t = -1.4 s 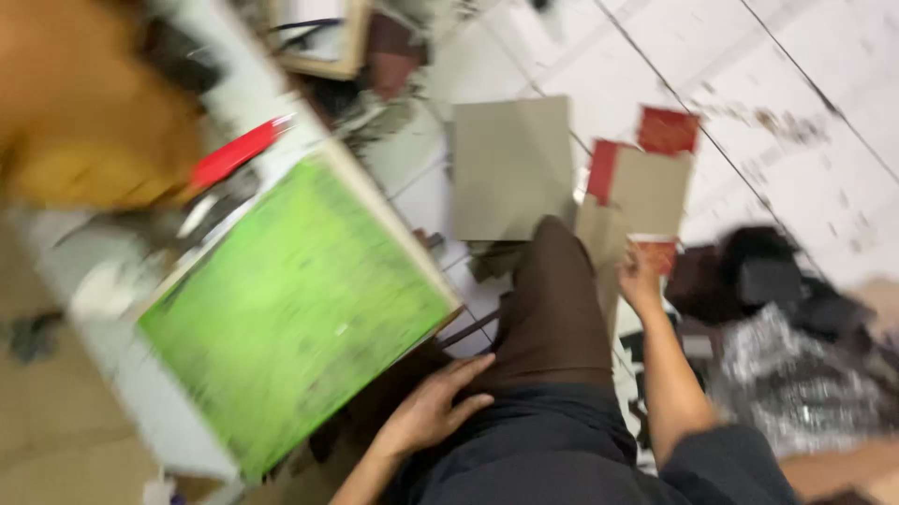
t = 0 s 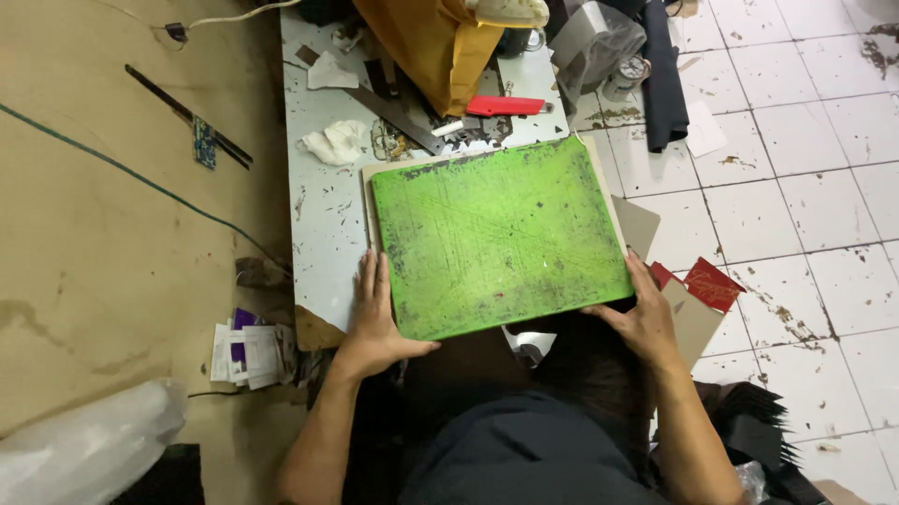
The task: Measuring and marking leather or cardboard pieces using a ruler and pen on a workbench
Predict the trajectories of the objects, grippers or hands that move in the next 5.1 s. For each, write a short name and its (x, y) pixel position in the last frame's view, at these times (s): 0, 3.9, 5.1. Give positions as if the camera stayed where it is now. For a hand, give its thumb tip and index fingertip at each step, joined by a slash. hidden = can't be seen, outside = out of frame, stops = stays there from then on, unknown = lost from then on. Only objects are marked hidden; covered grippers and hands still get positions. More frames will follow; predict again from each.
green cutting mat: (499, 238) (475, 108) (475, 108)
large grey cardboard sheet: (635, 227) (802, 212) (508, 206)
left hand: (437, 357)/(382, 252) (627, 297)/(598, 158) (337, 247)/(319, 274)
right hand: (586, 312)/(624, 256) outside (720, 202)/(720, 178)

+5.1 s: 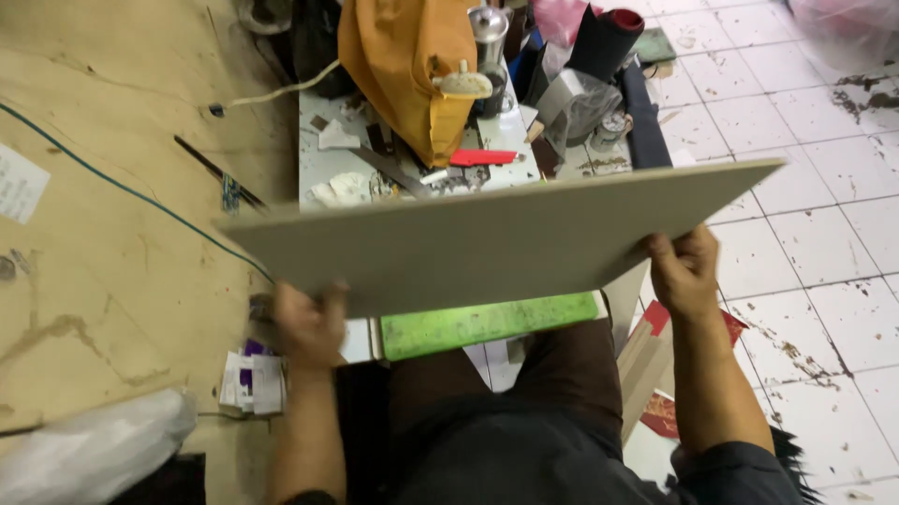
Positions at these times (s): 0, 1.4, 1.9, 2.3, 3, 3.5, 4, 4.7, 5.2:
large grey cardboard sheet: (485, 245) (479, 310) (481, 308) (473, 307) (478, 305) (471, 300) stops
steel ruler: (391, 171) (391, 171) (391, 171) (391, 171) (366, 138) (559, 293) (525, 273) (556, 276) (546, 278)
black pen: hidden hidden hidden hidden (389, 162) (582, 339) (554, 333) (569, 340) (555, 340)
white paper scrap: (337, 136) (337, 136) (337, 136) (337, 136) (443, 193) (542, 245) (447, 205) (398, 143) (398, 143)
left hand: (336, 282)/(320, 304) (378, 285)/(359, 298) (383, 282)/(363, 300) (373, 283)/(363, 293) (378, 285)/(362, 284) (492, 226)/(484, 198) (426, 189)/(424, 188) (545, 204)/(532, 184) (542, 206)/(532, 191)
right hand: (663, 237)/(662, 217) (564, 256)/(587, 273) (459, 197)/(455, 185) (403, 150)/(403, 153) (399, 172)/(401, 148) (571, 346)/(578, 305) (555, 339)/(551, 301) (570, 347)/(577, 300) (550, 333)/(564, 300)

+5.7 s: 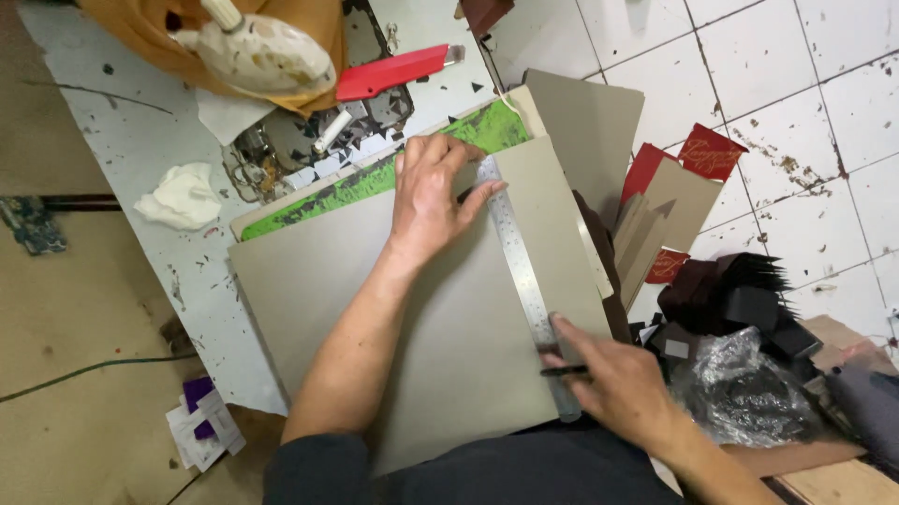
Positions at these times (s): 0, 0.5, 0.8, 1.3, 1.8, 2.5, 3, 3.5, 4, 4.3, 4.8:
black pen: (567, 370) (624, 275) (612, 276) (605, 276) (616, 300) (618, 313) (619, 324) (620, 333) stops
right hand: (571, 375)/(557, 319) (566, 283)/(592, 271) (553, 282)/(565, 274) (547, 278)/(551, 272) (555, 299)/(558, 294) (558, 311)/(562, 308) (558, 321)/(561, 318) (561, 327)/(564, 326) stops

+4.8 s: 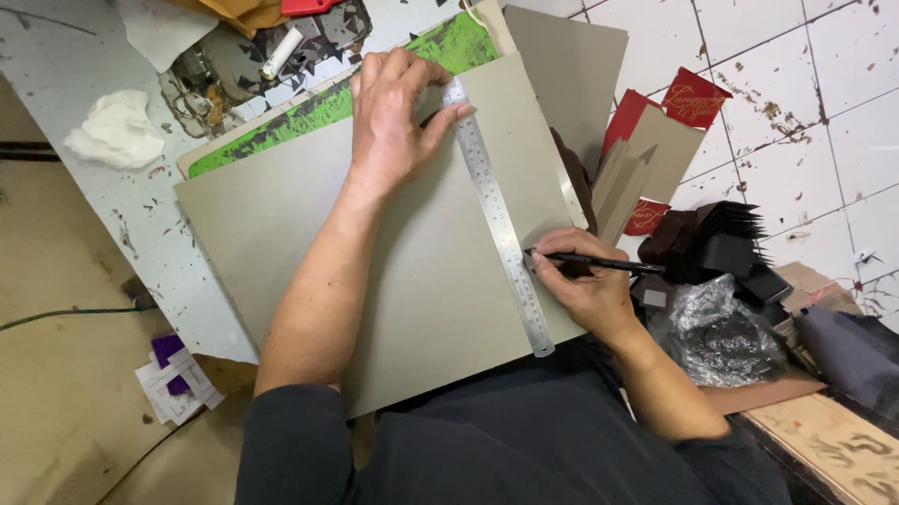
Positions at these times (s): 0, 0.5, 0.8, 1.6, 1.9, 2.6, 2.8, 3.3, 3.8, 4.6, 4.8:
steel ruler: (499, 217) (500, 219) (501, 218) (556, 348) (552, 344) (550, 337) stops
black pen: (596, 261) (627, 257) (565, 336) (595, 418) (583, 418) stops
left hand: (474, 109)/(444, 83) (474, 110)/(445, 85) (476, 109)/(447, 82) (542, 302)/(506, 260) (537, 289)/(506, 256) (532, 285)/(508, 261) stops
right hand: (534, 255)/(537, 253) (565, 250)/(562, 244) (523, 339)/(544, 302) (563, 417)/(581, 379) (553, 411)/(576, 376) (558, 403)/(572, 379) stops

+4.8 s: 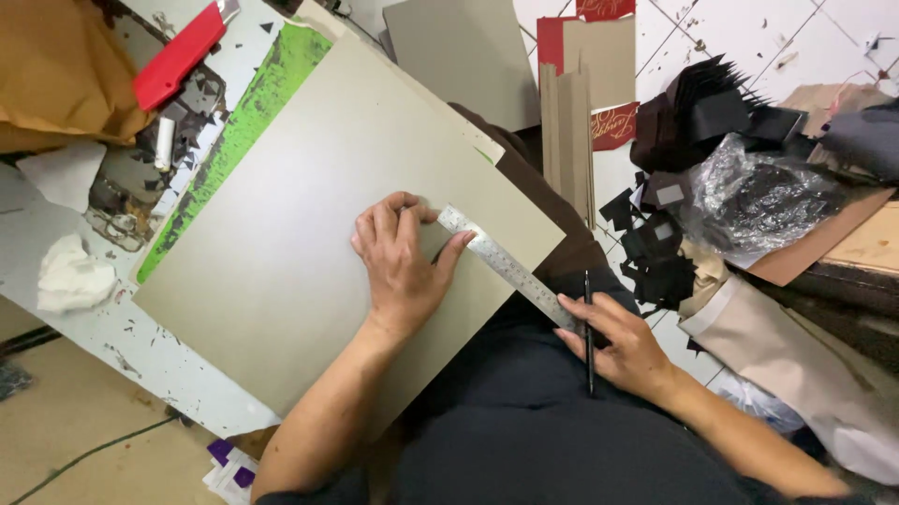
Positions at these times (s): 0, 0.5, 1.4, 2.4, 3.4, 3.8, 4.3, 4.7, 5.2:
steel ruler: (515, 275) (406, 224) (260, 389) (230, 393) (244, 380) (248, 380) stops
black pen: (589, 332) (514, 292) (174, 263) (147, 275) (190, 347) (225, 365) (232, 372) (233, 375) (243, 383)
left hand: (469, 236)/(432, 223) (440, 282)/(427, 264) (256, 396)/(271, 411) (244, 389)/(260, 408) (250, 388)/(260, 404) (254, 387)/(259, 397) stops
right hand: (565, 333)/(561, 303) (485, 304)/(471, 253) (186, 290)/(134, 271) (125, 292)/(112, 294) (224, 388)/(216, 384) (250, 407)/(239, 403) (254, 411)/(241, 409) (252, 411)/(240, 408) (262, 420)/(251, 419)

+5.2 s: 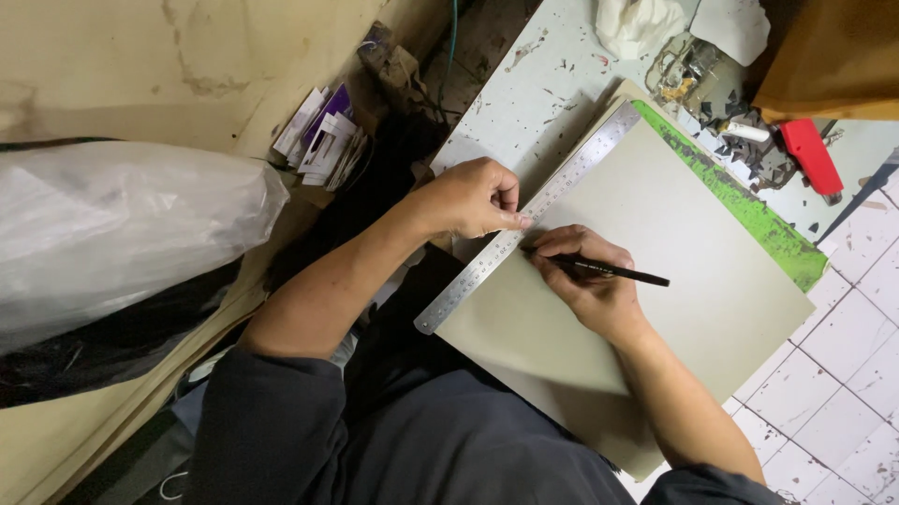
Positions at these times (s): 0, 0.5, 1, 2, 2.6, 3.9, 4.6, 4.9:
large grey cardboard sheet: (628, 297) (628, 297) (628, 297) (628, 297) (628, 297) (624, 313) (615, 265) (618, 262)
steel ruler: (527, 217) (528, 217) (529, 217) (528, 215) (528, 216) (513, 214) (514, 169) (526, 161)
black pen: (597, 265) (589, 271) (589, 272) (589, 272) (589, 272) (816, 432) (758, 360) (758, 362)
left hand: (523, 221)/(507, 219) (522, 222)/(508, 219) (523, 223)/(509, 220) (520, 223)/(507, 220) (519, 224)/(506, 222) (521, 222)/(510, 221) (523, 171)/(509, 176) (538, 165)/(518, 170)
right hand: (524, 260)/(531, 253) (524, 264)/(529, 258) (527, 263)/(529, 260) (525, 265)/(525, 261) (525, 264)/(527, 258) (847, 414)/(841, 377) (773, 349)/(799, 330) (771, 352)/(791, 329)

